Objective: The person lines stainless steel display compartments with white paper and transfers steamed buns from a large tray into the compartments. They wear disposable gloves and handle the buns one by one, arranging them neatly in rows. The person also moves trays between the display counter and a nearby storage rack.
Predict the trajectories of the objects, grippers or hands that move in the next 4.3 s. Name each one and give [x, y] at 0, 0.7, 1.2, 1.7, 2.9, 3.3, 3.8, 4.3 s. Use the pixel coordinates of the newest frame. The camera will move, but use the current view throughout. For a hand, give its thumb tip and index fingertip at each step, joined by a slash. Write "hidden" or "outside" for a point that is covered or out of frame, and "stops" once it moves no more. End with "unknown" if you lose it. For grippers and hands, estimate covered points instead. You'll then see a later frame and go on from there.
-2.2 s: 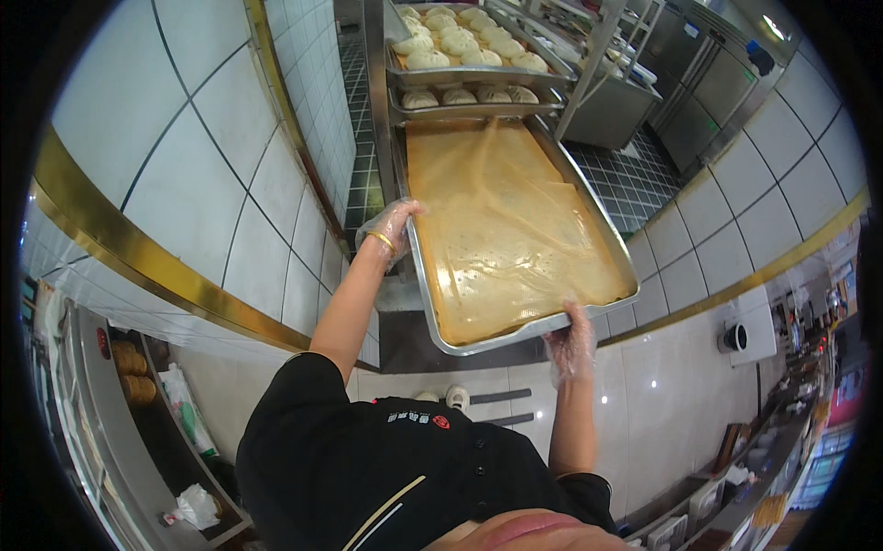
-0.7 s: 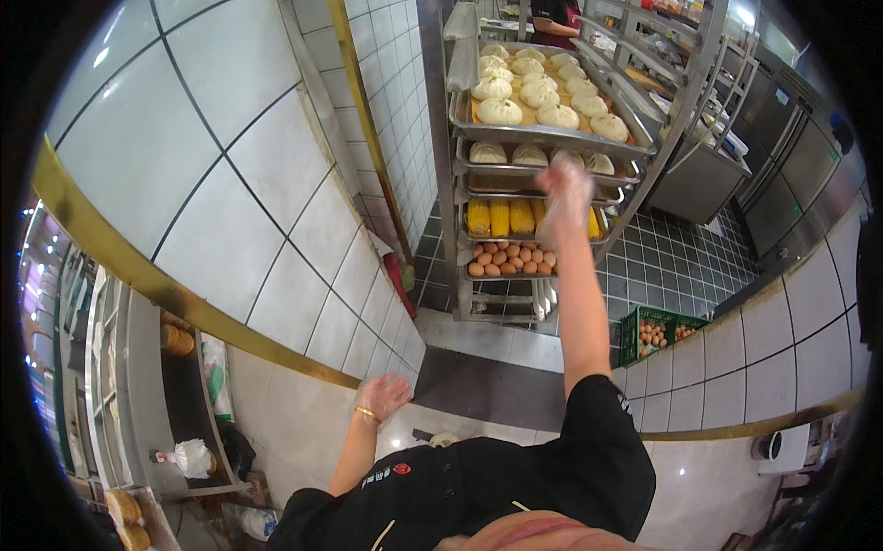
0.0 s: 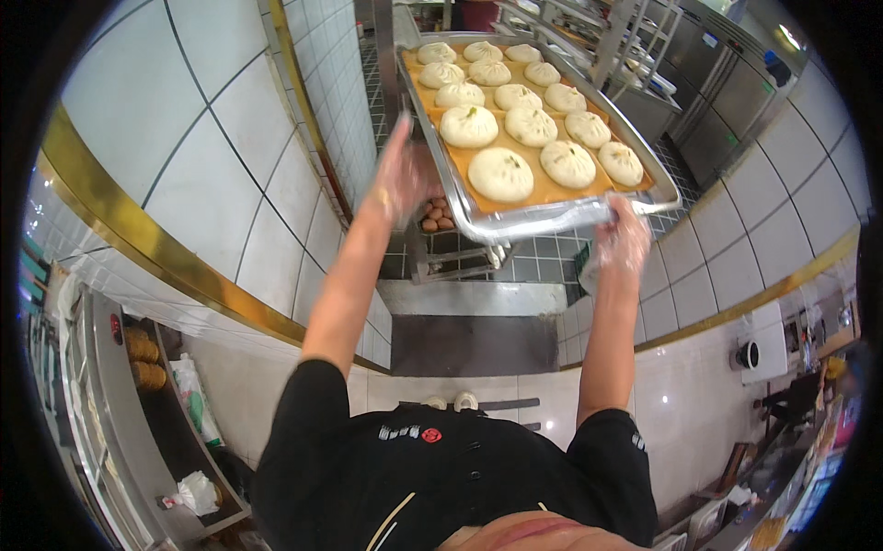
metal tray of steamed buns: [521, 121] [547, 353] [426, 395] [187, 412] [98, 393] [98, 384] [96, 361] [103, 338]
white liner sheet: hidden hidden hidden [56, 348] [56, 348] [56, 348] [56, 348] [75, 423]
left hand: [406, 122]/[442, 142] [470, 384]/[471, 386] [389, 472]/[396, 472] [191, 485]/[195, 485] [113, 452]/[115, 455] [100, 428]/[104, 437] [93, 402]/[95, 412] [92, 406]/[94, 412]
right hand: [611, 193]/[619, 201] [657, 417]/[660, 406] [584, 370]/[582, 366] [251, 326]/[257, 325] [85, 340]/[86, 334] [88, 327]/[89, 323] [99, 312]/[101, 313] [106, 297]/[112, 297]

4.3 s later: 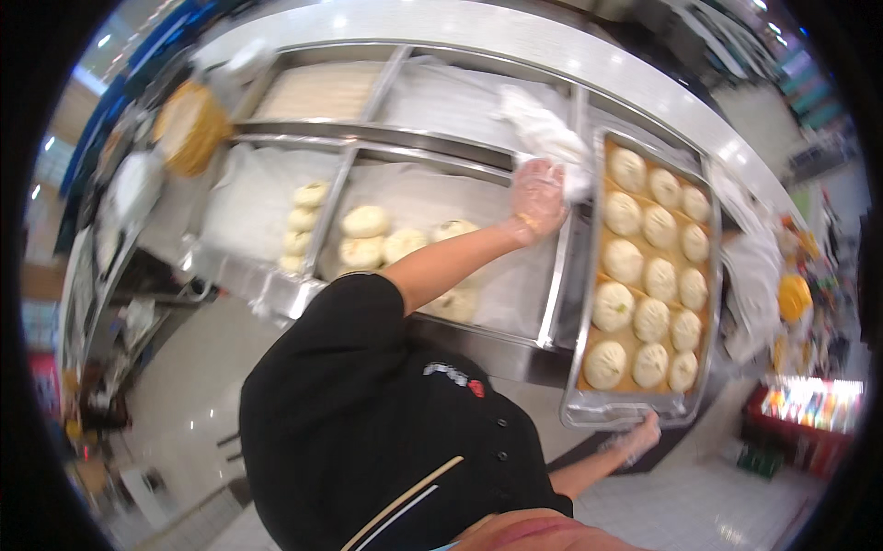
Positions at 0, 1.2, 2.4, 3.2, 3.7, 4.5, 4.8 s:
white liner sheet: [544, 141] [198, 126] [395, 22] [303, 99] [318, 98] [314, 87] [311, 86]
left hand: [564, 199]/[555, 188] [150, 80]/[153, 72] outside [252, 101]/[261, 94] [287, 104]/[292, 89] [286, 119]/[299, 105] [261, 131]/[262, 128]
right hand: [653, 410]/[639, 418] outside unknown

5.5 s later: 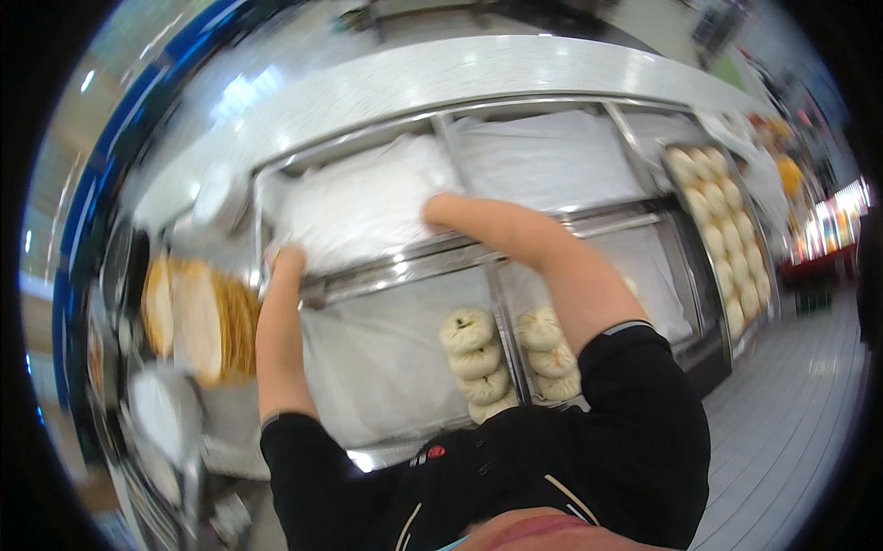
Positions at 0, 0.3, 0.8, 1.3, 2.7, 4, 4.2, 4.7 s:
white liner sheet: [359, 200] [348, 193] [390, 189] [356, 199] stops
white steamed bun: hidden [705, 233] [705, 233] [689, 233] [472, 184] [496, 209] stops
white steamed bun: hidden [714, 198] [714, 198] [714, 198] hidden [562, 166] [489, 182] [490, 185]
left hand: [310, 248]/[290, 247] [321, 227]/[313, 226] [377, 193]/[368, 184] [631, 331]/[617, 315] [472, 189]/[463, 173] [470, 126]/[457, 144] [460, 159]/[440, 140] [493, 207]/[480, 180]
right hand: [437, 230]/[435, 227] [429, 227]/[424, 224] [694, 260]/[691, 255] [693, 239]/[699, 220] [692, 198]/[691, 187] [545, 148]/[535, 155] [463, 168]/[454, 180] [668, 141]/[671, 134]

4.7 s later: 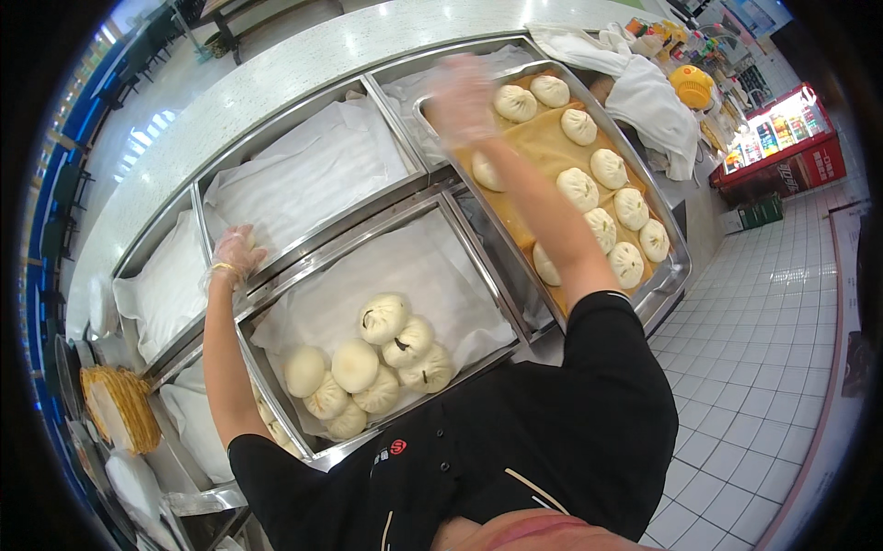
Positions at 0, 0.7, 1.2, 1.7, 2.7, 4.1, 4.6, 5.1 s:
white steamed bun: [578, 127] [582, 81] [237, 220] [230, 226] stops
white steamed bun: [625, 264] [625, 264] [625, 264] [625, 264] [621, 271] [481, 338] stops
white steamed bun: [592, 309] [592, 309] [592, 309] [592, 309] [592, 309] [587, 306] [606, 316] [481, 329]
left hand: [262, 251]/[250, 226] [210, 244]/[195, 242] [239, 268]/[215, 257] [222, 274]/[200, 265] [221, 262]/[201, 253] [477, 318]/[466, 309] [449, 287]/[472, 299] [449, 290]/[461, 291]
right hand: [439, 96]/[445, 84] [569, 58]/[560, 54] [227, 228]/[232, 222] [401, 196]/[397, 165] [608, 276]/[627, 250] [587, 306]/[592, 273] [606, 317]/[611, 275] [471, 323]/[473, 307]

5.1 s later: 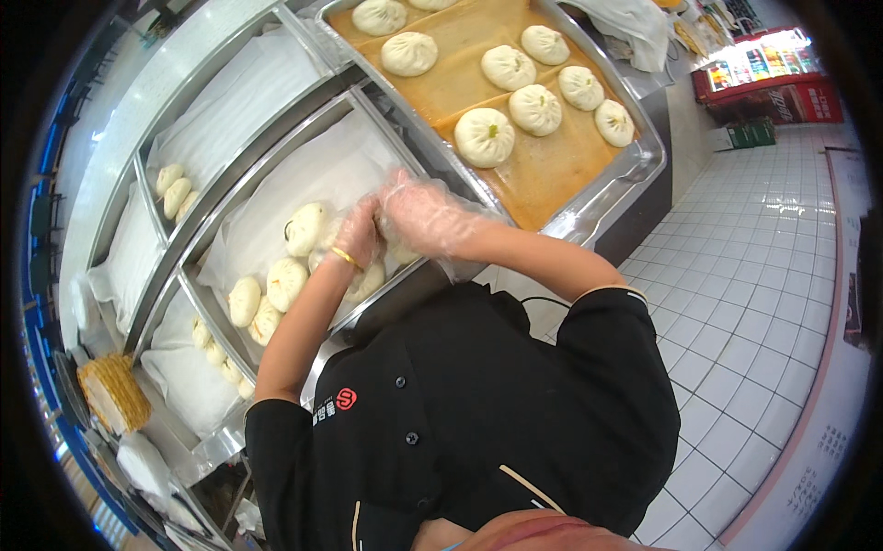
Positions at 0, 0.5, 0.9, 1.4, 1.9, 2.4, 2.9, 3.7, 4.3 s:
white steamed bun: [614, 123] [610, 114] [612, 114] [613, 115] [660, 118] [375, 192] [385, 189] stops
white steamed bun: [535, 109] [535, 109] [535, 109] [535, 109] [535, 109] [535, 109] [535, 109] [574, 70] [254, 187]
left hand: [377, 191]/[396, 193] [416, 214]/[397, 197] [413, 212]/[396, 195] [404, 203]/[395, 193] [382, 186]/[396, 194] [336, 184]/[368, 171] [387, 191]/[377, 170] [384, 159]/[366, 135] [231, 180]/[250, 157]
right hand: [394, 218]/[395, 201] [596, 115]/[617, 101] [595, 114]/[608, 92] [608, 111]/[620, 102] [679, 116]/[669, 100] [368, 216]/[360, 193] [459, 135]/[453, 129] [599, 58]/[571, 55] [342, 178]/[303, 137]

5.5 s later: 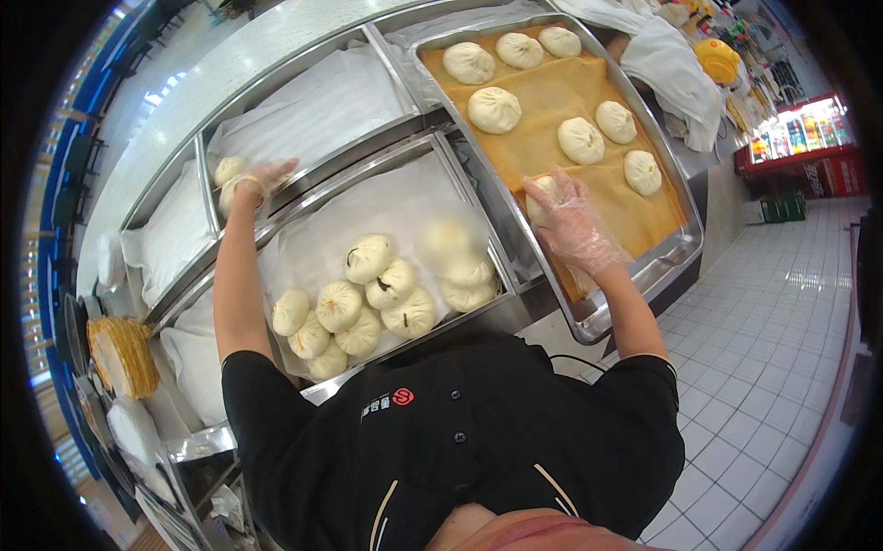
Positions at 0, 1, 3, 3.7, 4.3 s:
steamed bun with green fleck: [546, 201] [534, 183] [276, 157] [265, 163] [265, 163]
white steamed bun: [642, 172] [642, 172] [642, 172] [669, 164] [286, 106]
left hand: [283, 174]/[280, 175] [220, 241]/[199, 238] [289, 168]/[264, 145] [213, 212]/[187, 212] [233, 216]/[210, 222]
right hand: [541, 227]/[529, 182] [546, 199]/[543, 147] [561, 99]/[569, 98] [681, 151]/[667, 143] [268, 123]/[280, 119]

